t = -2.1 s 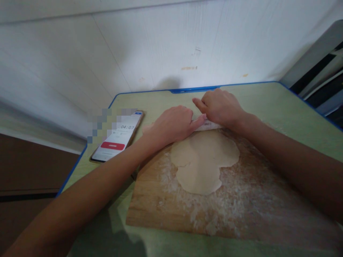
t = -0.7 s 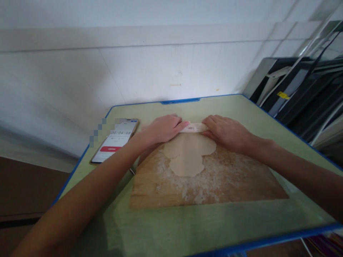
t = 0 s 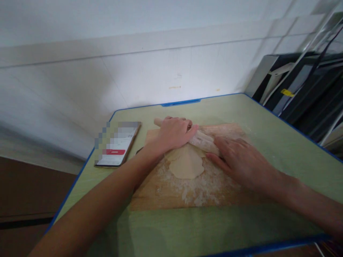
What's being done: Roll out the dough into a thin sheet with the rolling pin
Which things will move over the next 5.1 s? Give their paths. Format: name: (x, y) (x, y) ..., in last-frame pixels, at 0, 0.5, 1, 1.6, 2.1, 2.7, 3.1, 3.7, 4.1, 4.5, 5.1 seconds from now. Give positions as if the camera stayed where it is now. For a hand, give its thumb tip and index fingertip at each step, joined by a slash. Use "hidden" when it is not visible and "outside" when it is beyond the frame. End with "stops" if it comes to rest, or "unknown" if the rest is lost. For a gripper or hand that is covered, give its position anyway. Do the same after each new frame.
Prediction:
floury wooden rolling pin: (198, 139) (199, 138) (201, 136) (202, 135) (203, 134) (204, 133) (204, 132) (205, 131) stops
left hand: (196, 125)/(188, 130) (199, 121)/(188, 129) (203, 117)/(191, 126) (205, 116)/(194, 124) (207, 114)/(196, 121) (208, 110)/(198, 119) (208, 107)/(198, 116) (210, 104)/(201, 114) (210, 103)/(202, 113) (210, 102)/(204, 110) (210, 100)/(202, 109)
right hand: (209, 156)/(211, 146) (209, 151)/(212, 142) (210, 148)/(206, 134) (209, 148)/(205, 132) (210, 148)/(204, 130) (211, 148)/(205, 127) (212, 147)/(205, 128) (213, 145)/(205, 129) (214, 142)/(206, 128) (215, 141)/(208, 126) (216, 140)/(210, 130)

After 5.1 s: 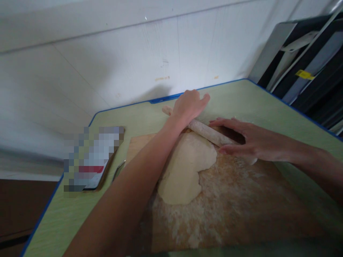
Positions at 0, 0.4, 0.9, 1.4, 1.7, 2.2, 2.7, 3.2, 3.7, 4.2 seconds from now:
floury wooden rolling pin: (204, 131) (205, 130) (195, 135) (190, 151) (191, 144) (194, 141) (191, 136) (189, 131) stops
left hand: (207, 93)/(198, 104) (201, 104)/(195, 108) (192, 130)/(183, 139) (188, 152)/(175, 142) (191, 142)/(174, 140) (189, 134)/(171, 139) (175, 120)/(168, 132) (172, 116)/(167, 125) (172, 113)/(168, 122) (173, 119)/(170, 127)
right hand: (216, 150)/(208, 132) (219, 146)/(206, 130) (223, 140)/(216, 131) (221, 146)/(217, 141) (214, 136)/(209, 138) (208, 131)/(212, 136) (204, 118)/(211, 128) (198, 110)/(208, 121) (196, 107)/(206, 114) (203, 111)/(207, 117)

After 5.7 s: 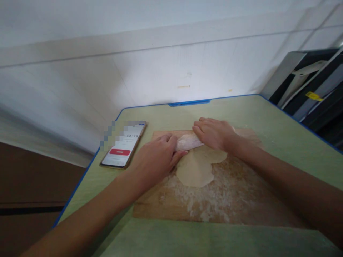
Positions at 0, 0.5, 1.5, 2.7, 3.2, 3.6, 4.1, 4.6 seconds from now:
floury wooden rolling pin: (186, 142) (184, 137) (181, 132) (172, 119) (174, 120) (174, 120) (175, 120) (194, 132)
flat sheet of dough: (197, 159) (197, 159) (197, 159) (197, 159) (197, 156) (197, 157) (198, 163) (205, 149)
left hand: (184, 151)/(177, 146) (183, 139)/(177, 138) (176, 128)/(169, 140) (170, 124)/(164, 131) (172, 127)/(166, 132) (173, 127)/(166, 132) (173, 128)/(166, 132) (185, 142)/(180, 139)
right hand: (195, 129)/(196, 134) (191, 121)/(194, 125) unknown

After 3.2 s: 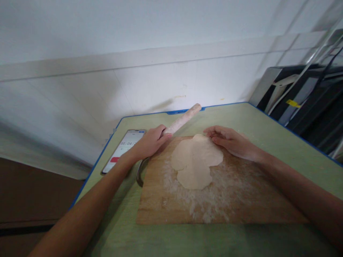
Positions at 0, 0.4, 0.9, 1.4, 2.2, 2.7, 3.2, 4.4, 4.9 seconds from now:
floury wooden rolling pin: (174, 127) (174, 128) (174, 128) (193, 138) (199, 148) (203, 149) (204, 153) (214, 175) (205, 167)
flat sheet of dough: (196, 160) (197, 161) (198, 167) (203, 154) stops
left hand: (173, 133)/(166, 139) (173, 134)/(166, 139) (173, 135)/(166, 139) (184, 147)/(180, 145) (189, 155)/(182, 151) (192, 155)/(188, 149) (201, 163)/(183, 160) (202, 210)/(191, 185) (190, 185)/(188, 189)
right hand: (210, 139)/(204, 136) (205, 142)/(202, 142) (205, 145)/(200, 136) (225, 125)/(222, 122) (220, 133)/(226, 146) (228, 134)/(239, 145) (227, 137)/(218, 142) (244, 166)/(233, 149) (210, 137)/(202, 130)

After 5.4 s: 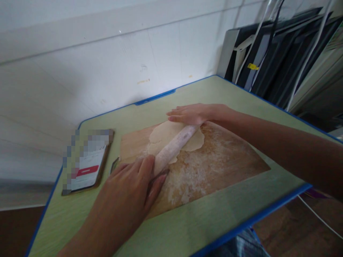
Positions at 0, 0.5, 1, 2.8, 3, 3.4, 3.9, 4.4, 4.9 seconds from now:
floury wooden rolling pin: (170, 151) (178, 155) (184, 160) (178, 154) (183, 153) (192, 161) (210, 167) (224, 164) (203, 170)
left hand: (160, 175)/(156, 179) (164, 185)/(162, 181) (172, 196)/(165, 188) unknown
right hand: (167, 121)/(164, 119) (179, 126)/(172, 120) (189, 129)/(179, 121) (158, 128)/(150, 118) (163, 131)/(155, 119) (174, 132)/(164, 122) (185, 130)/(172, 123) (201, 125)/(183, 112) (142, 148)/(119, 141)

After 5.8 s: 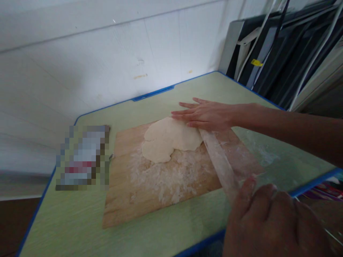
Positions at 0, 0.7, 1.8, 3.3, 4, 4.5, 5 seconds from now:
floury wooden rolling pin: (220, 161) (202, 163) (176, 135) (180, 167) (181, 146) (180, 150) (175, 163)
left hand: (317, 215)/(303, 214) (224, 227)/(240, 198) (165, 123)/(161, 110) (167, 166)/(168, 142) (183, 103)/(176, 120) (178, 113)/(176, 125) (171, 137)/(168, 124)
right hand: (185, 127)/(169, 119) (179, 122)/(168, 112) (190, 128)/(179, 122) (199, 182)/(193, 152) (210, 162)/(196, 135) (213, 176)/(193, 150) (211, 190)/(191, 166)

